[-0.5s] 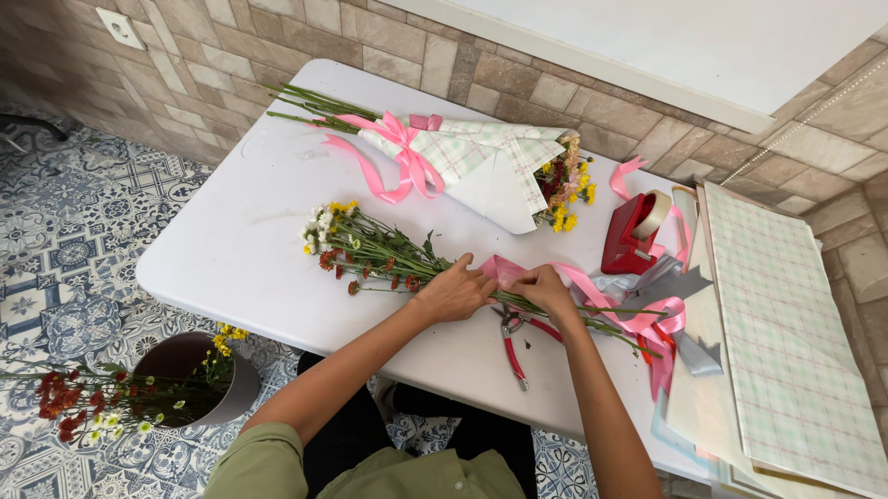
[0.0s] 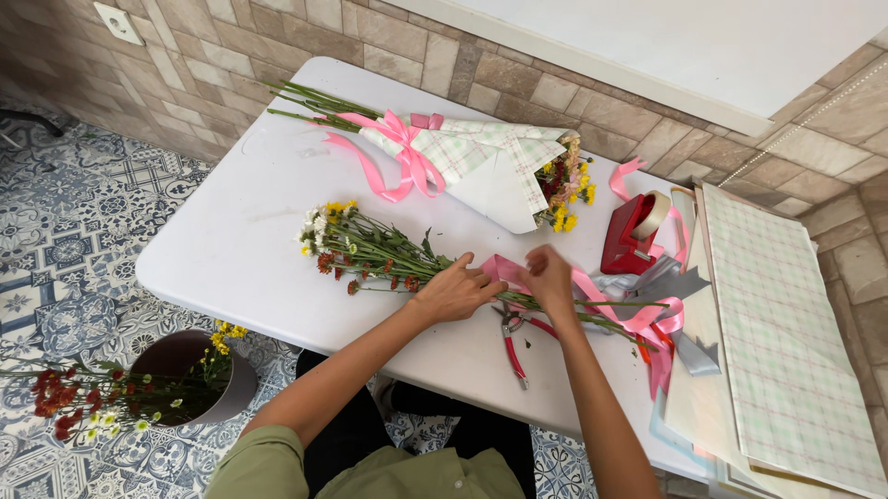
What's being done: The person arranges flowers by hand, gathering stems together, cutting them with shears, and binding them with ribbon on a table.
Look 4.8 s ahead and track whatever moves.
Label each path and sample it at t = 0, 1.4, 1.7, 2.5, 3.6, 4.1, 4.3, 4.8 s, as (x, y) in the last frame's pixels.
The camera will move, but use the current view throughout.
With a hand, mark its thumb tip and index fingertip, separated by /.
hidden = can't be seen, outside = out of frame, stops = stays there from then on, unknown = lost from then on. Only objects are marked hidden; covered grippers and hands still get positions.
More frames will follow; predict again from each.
red-handled pruning shears: (518, 337) (518, 337) (518, 337) (518, 337) hidden (540, 325) (540, 322) (529, 284)
wide dusty-pink ribbon: (505, 270) (505, 270) (505, 270) (505, 270) (505, 270) (544, 297) (546, 294) (550, 272)
left hand: (498, 298)/(498, 285) (497, 293)/(502, 285) (495, 293)/(499, 286) (495, 295)/(490, 287) (446, 299)/(454, 290) (511, 304)/(532, 307) (516, 308)/(526, 310) (519, 268)/(520, 258)
right hand: (515, 272)/(527, 258) (497, 295)/(495, 304) (498, 293)/(495, 300) (505, 297)/(505, 287) (488, 319)/(494, 306) stops

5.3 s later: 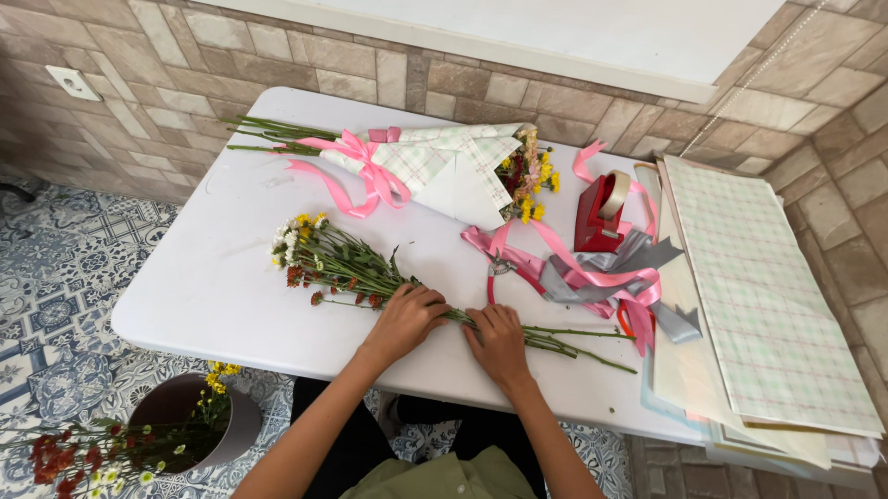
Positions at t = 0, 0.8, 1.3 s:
right hand: (465, 325)/(467, 312) (711, 320)/(710, 323) (711, 326)/(710, 331)

